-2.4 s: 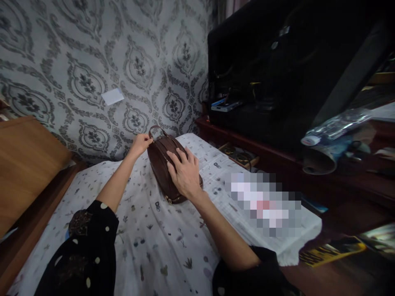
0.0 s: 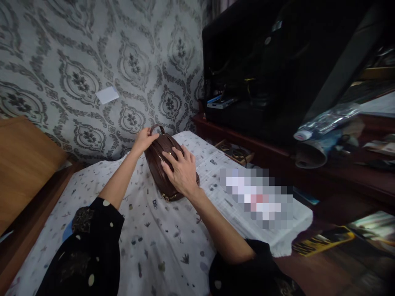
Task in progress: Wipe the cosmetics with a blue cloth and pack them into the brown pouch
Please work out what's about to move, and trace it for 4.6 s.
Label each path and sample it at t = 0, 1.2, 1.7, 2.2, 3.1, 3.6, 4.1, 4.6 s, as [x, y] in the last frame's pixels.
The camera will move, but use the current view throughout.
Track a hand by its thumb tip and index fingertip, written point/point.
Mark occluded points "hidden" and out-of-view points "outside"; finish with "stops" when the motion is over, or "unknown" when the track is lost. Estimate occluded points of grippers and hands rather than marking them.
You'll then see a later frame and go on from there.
left hand: [158, 135]/[155, 135] [157, 136]/[153, 136] [149, 140]/[148, 145] [151, 144]/[148, 148] [167, 133]/[161, 134] [170, 136]/[163, 138] [168, 135]/[161, 138] [174, 155]/[169, 140]
right hand: [163, 162]/[163, 152] [164, 162]/[169, 149] [170, 170]/[172, 156] [169, 170]/[172, 156] [175, 168]/[175, 157] [178, 167]/[181, 157] [179, 169]/[179, 164] [179, 169]/[179, 158]

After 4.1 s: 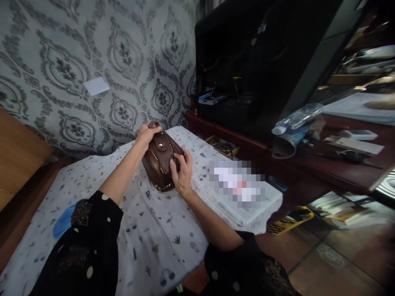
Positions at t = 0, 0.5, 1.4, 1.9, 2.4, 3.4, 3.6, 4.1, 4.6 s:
left hand: [162, 128]/[155, 130] [168, 148]/[163, 133] [168, 146]/[162, 134] [153, 148]/[150, 137] [147, 138]/[150, 136] [145, 135]/[142, 141] [147, 136]/[145, 140] [170, 151]/[165, 132] [169, 151]/[164, 133]
right hand: [173, 161]/[172, 155] [172, 160]/[172, 150] [172, 164]/[180, 153] [173, 163]/[177, 151] [165, 168]/[176, 151] [165, 167]/[175, 151] [165, 167]/[175, 151] [164, 168]/[176, 151] [167, 166]/[179, 151]

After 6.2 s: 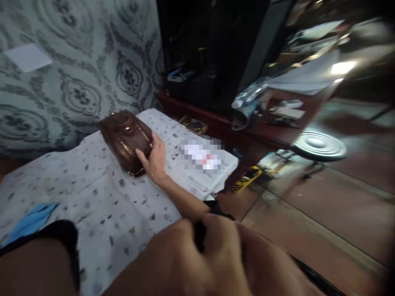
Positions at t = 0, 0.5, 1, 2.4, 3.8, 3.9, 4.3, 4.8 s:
right hand: [135, 149]/[149, 134] [134, 150]/[149, 134] [136, 149]/[149, 132] [135, 149]/[140, 135] [142, 144]/[151, 132] [146, 142]/[151, 133] [150, 139]/[150, 134] [137, 148]/[151, 135]

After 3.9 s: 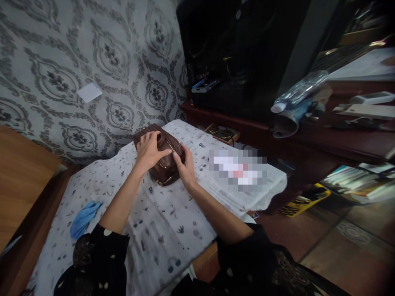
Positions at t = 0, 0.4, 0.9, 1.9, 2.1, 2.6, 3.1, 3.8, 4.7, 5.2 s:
left hand: [168, 150]/[161, 133] [168, 150]/[161, 133] [167, 150]/[160, 133] [159, 128]/[157, 131] [160, 128]/[156, 132] [161, 129]/[158, 133] [143, 136]/[140, 141] [147, 139]/[143, 145] [167, 134]/[167, 137] [147, 143]/[147, 146]
right hand: [174, 153]/[179, 144] [178, 150]/[178, 145] [166, 159]/[179, 146] [164, 160]/[179, 146] [164, 161]/[179, 145] stops

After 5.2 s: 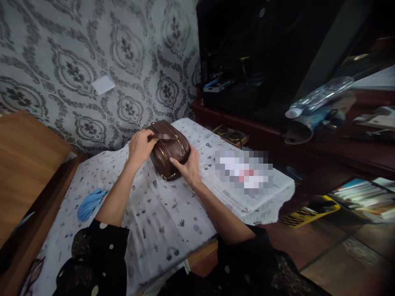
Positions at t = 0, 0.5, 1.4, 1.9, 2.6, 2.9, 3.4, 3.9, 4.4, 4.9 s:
left hand: [156, 137]/[156, 140] [159, 141]/[156, 147] [177, 136]/[178, 134] [158, 142]/[156, 148] [168, 149]/[169, 142] [180, 141]/[180, 141] [179, 138]/[176, 141] [172, 140]/[174, 139] [164, 148]/[162, 151] [163, 149]/[162, 153]
right hand: [169, 158]/[187, 142] [170, 157]/[187, 142] [179, 153]/[186, 143] [171, 157]/[187, 142] [180, 153]/[186, 142] [180, 153]/[187, 143] [180, 152]/[187, 144] [178, 152]/[186, 143] [170, 159]/[187, 142] [168, 159]/[187, 143]

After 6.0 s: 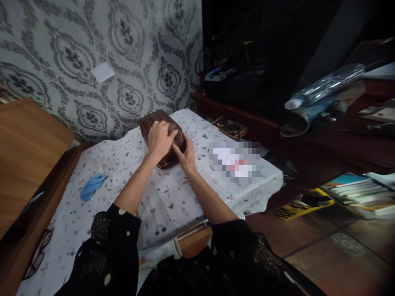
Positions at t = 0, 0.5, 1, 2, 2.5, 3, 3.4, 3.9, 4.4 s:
left hand: [175, 130]/[174, 133] [173, 129]/[170, 132] [175, 131]/[172, 135] [173, 141]/[176, 137] [174, 139]/[170, 133] [170, 140]/[171, 132] [174, 141]/[173, 131] [175, 130]/[172, 134] [174, 132]/[172, 137]
right hand: [173, 144]/[182, 133] [176, 143]/[182, 133] [176, 143]/[182, 134] [181, 141]/[181, 134] [181, 139]/[181, 134] [179, 140]/[182, 136] [176, 143]/[182, 135] stops

